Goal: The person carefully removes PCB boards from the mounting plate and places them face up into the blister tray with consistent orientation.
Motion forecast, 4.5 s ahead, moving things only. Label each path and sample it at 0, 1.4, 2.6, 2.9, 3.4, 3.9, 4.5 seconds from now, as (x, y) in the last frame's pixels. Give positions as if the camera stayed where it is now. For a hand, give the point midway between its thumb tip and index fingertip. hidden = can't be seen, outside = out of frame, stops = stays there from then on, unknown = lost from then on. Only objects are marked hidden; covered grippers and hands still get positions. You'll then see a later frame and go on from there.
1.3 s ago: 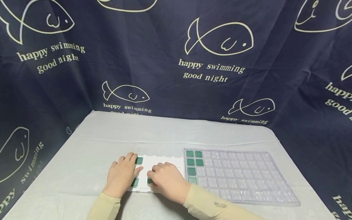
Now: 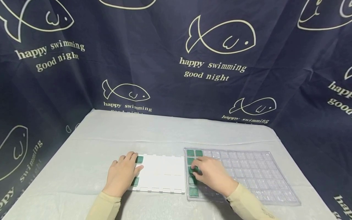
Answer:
right hand: (196, 173) (204, 173) (204, 172) (204, 172) (197, 168) (176, 159) (151, 159)

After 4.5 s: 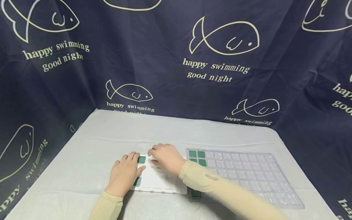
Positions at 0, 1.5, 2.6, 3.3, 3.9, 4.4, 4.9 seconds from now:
small green PCB board: (142, 159) (141, 160) (148, 159) (166, 159) (186, 165) (204, 175) (208, 184)
right hand: (153, 159) (145, 162) (152, 161) (168, 163) (188, 170) (204, 178) (210, 187)

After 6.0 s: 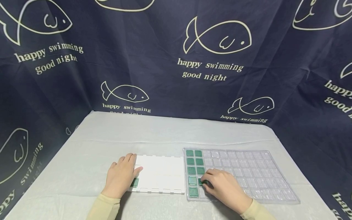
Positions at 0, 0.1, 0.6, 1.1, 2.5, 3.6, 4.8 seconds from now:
right hand: (206, 185) (206, 184) (205, 185) (206, 184) (206, 185) (164, 184) (135, 184)

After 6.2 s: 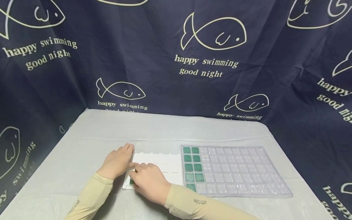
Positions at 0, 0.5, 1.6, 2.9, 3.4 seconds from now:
small green PCB board: (133, 180) (144, 180) (185, 180) (201, 189) hidden
right hand: (137, 182) (148, 182) (185, 183) (203, 192) unknown

